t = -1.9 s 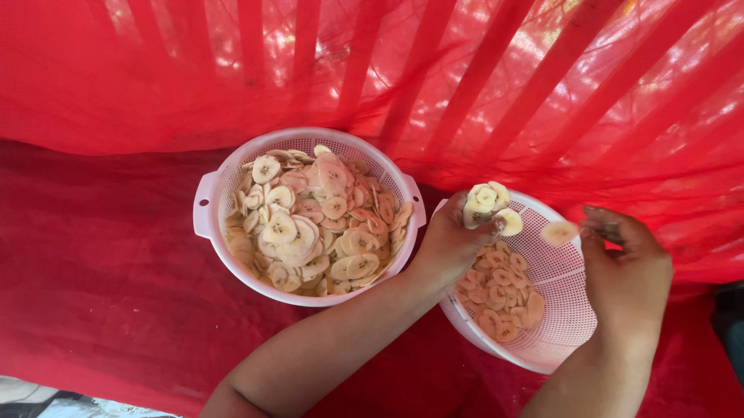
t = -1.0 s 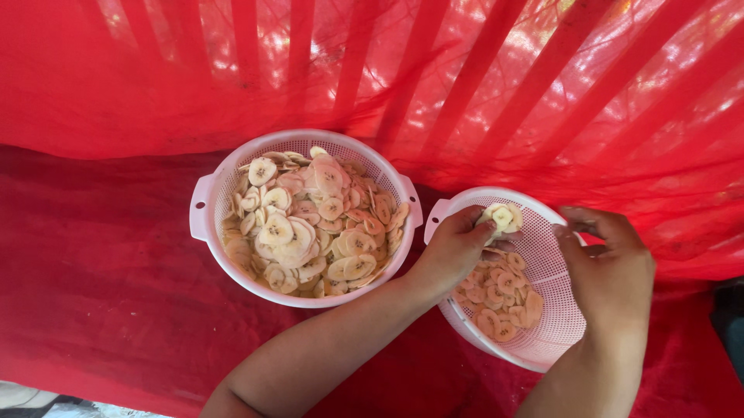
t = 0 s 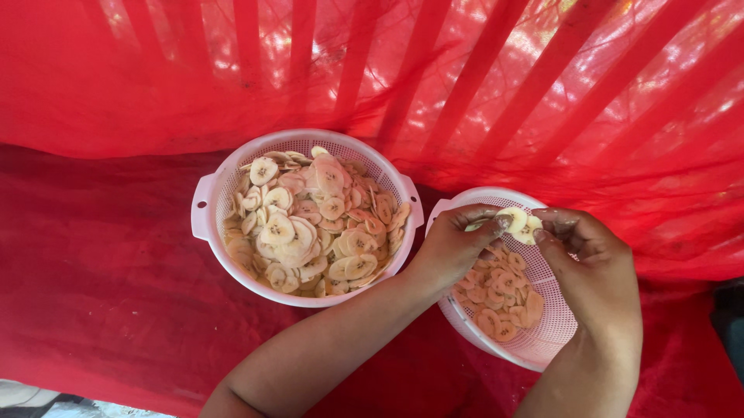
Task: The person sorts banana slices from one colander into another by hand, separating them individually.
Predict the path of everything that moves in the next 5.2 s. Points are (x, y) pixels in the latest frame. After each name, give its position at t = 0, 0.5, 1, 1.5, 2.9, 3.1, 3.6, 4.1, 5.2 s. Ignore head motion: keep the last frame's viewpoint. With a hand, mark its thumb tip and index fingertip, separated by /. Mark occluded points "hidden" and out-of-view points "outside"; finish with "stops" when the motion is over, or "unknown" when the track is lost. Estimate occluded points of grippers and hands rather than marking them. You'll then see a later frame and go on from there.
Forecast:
bunch of banana slices: (520, 224) (503, 213) (517, 230) (503, 229) hidden hidden hidden hidden hidden
bunch of banana slices: (329, 175) (329, 175) (329, 175) (329, 175) (334, 178) (332, 157) (486, 195) (494, 199) (502, 222)
left hand: (500, 222)/(509, 219) (500, 226)/(506, 214) (511, 245)/(517, 222) (474, 197)/(501, 203) (326, 196)/(332, 166) (330, 172)/(333, 144) (476, 191)/(492, 182) (490, 203)/(507, 197) (504, 237)/(520, 217)
right hand: (539, 234)/(539, 216) (568, 229)/(588, 210) (526, 231)/(527, 213) (533, 234)/(543, 207) (591, 219)/(598, 206) (583, 222)/(589, 210) (503, 225)/(510, 193) (512, 218)/(516, 191) (514, 239)/(516, 206)

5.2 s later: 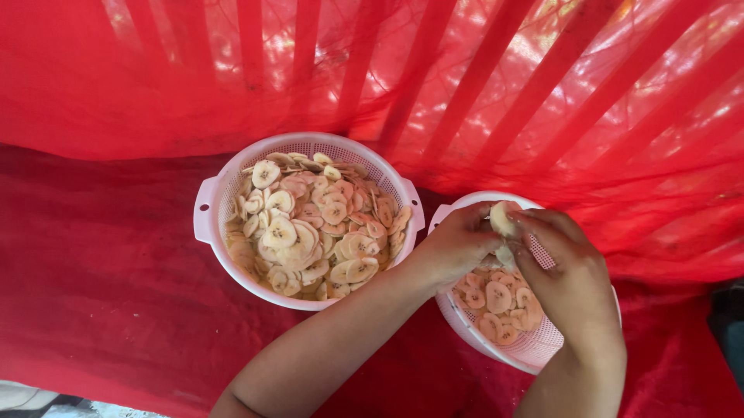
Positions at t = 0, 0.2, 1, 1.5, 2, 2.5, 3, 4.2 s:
bunch of banana slices: (505, 226) (510, 237) (506, 231) (508, 235) (497, 211) (507, 223) (507, 221) (487, 201)
left hand: (506, 241)/(522, 221) (500, 245)/(521, 222) (497, 228)/(517, 218) (504, 233)/(520, 224) (480, 208)/(498, 199) (495, 224)/(515, 217) (490, 206)/(509, 213) (496, 215)/(484, 185)
right hand: (517, 243)/(518, 210) (537, 235)/(536, 210) (504, 249)/(523, 229) (510, 249)/(526, 241) (568, 242)/(579, 225) (514, 232)/(527, 216) (528, 248)/(533, 239) (518, 232)/(517, 212)

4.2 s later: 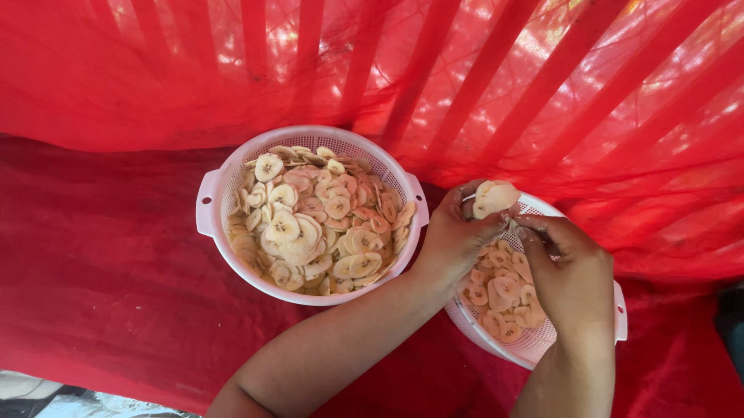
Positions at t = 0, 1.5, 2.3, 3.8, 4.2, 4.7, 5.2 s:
bunch of banana slices: (495, 200) (521, 216) (512, 209) (527, 228) (531, 225) (508, 204) (541, 239)
left hand: (504, 214)/(493, 184) (502, 210)/(526, 204) (495, 207)/(513, 197) (516, 222)/(520, 219) (517, 221)/(521, 215) (500, 202)/(504, 193) (512, 227)/(522, 203)
right hand: (527, 232)/(526, 212) (543, 240)/(542, 215) (604, 224)/(623, 211) (550, 231)/(550, 211) (554, 234)/(557, 211) (614, 225)/(627, 213) (553, 236)/(551, 217)

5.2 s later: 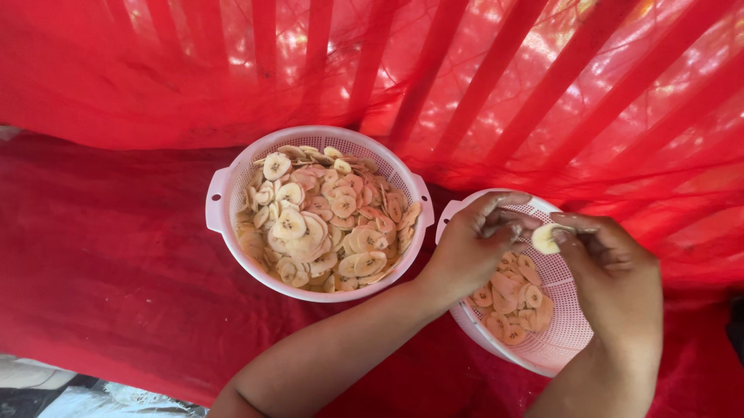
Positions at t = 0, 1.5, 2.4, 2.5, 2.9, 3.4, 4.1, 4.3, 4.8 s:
bunch of banana slices: hidden (348, 148) (495, 171) (516, 183) (515, 189) (526, 212) (520, 225) (512, 231) (488, 190)
left hand: (519, 226)/(530, 202) (339, 163)/(347, 139) (479, 176)/(485, 161) (500, 190)/(507, 173) (477, 178)/(506, 185) (515, 212)/(521, 208) (512, 218)/(527, 205) (514, 227)/(517, 210) (490, 201)/(483, 171)
right hand: (560, 235)/(559, 217) (596, 219)/(595, 207) (534, 225)/(548, 191) (534, 231)/(547, 198) (597, 228)/(626, 198) (536, 227)/(549, 198) (608, 219)/(615, 210) (609, 224)/(616, 215) (533, 265)/(532, 244)

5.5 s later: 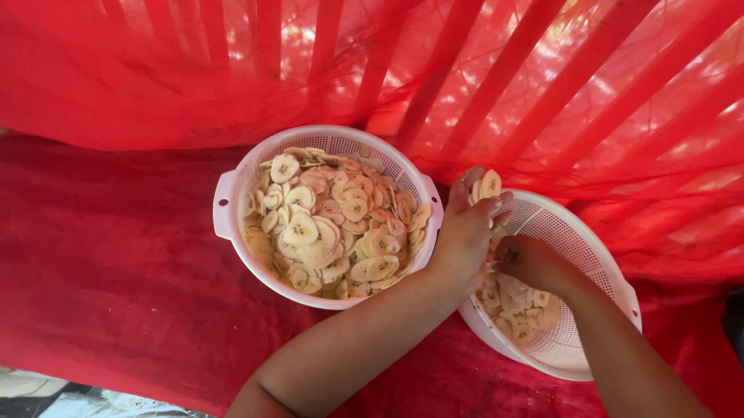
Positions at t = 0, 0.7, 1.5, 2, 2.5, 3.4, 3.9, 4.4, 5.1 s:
bunch of banana slices: (487, 187) (525, 196) (526, 210) (522, 209) (516, 211) (522, 214) (539, 224) (526, 220) (521, 214)
left hand: (493, 200)/(481, 172) (522, 200)/(517, 184) (518, 203)/(515, 197) (517, 204)/(516, 197) (516, 209)/(515, 201) (520, 210)/(520, 204) (528, 215)/(532, 213) (519, 209)/(528, 207) (517, 212)/(522, 187)
right hand: (496, 269)/(499, 259) (546, 230)/(551, 204) (556, 243)/(575, 199) (574, 235)/(584, 208) (553, 227)/(557, 209) (622, 222)/(629, 216) (579, 232)/(582, 212) (557, 239)/(563, 215) (521, 255)/(528, 222)

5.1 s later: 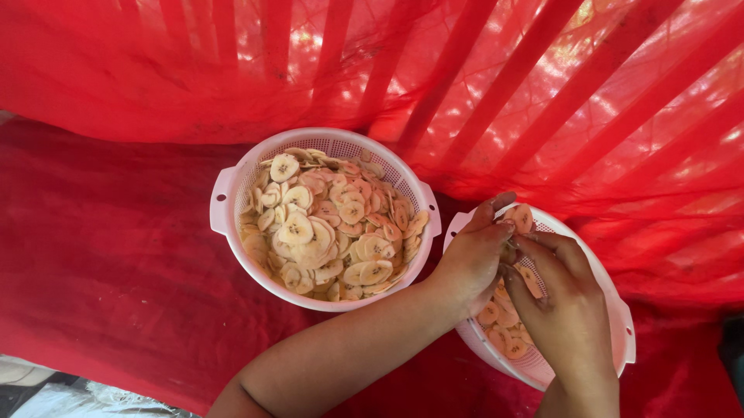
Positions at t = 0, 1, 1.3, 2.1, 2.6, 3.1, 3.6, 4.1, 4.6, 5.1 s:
bunch of banana slices: (515, 226) (545, 238) (549, 239) (535, 240) (538, 242) (515, 232) (548, 244) (528, 236) (531, 239) (525, 251)
left hand: (511, 225)/(518, 199) (533, 248)/(557, 228) (535, 248)/(554, 229) (553, 253)/(545, 232) (536, 247)/(537, 233) (504, 220)/(518, 210) (531, 239)/(550, 220) (526, 243)/(525, 200) (522, 246)/(526, 205) (524, 252)/(531, 204)
right hand: (512, 269)/(520, 236) (555, 254)/(575, 223) (558, 252)/(582, 223) (562, 251)/(573, 229) (576, 252)/(584, 229) (583, 247)/(590, 232) (565, 252)/(578, 223) (545, 260)/(551, 227) (605, 244)/(607, 230) (579, 250)/(582, 232)

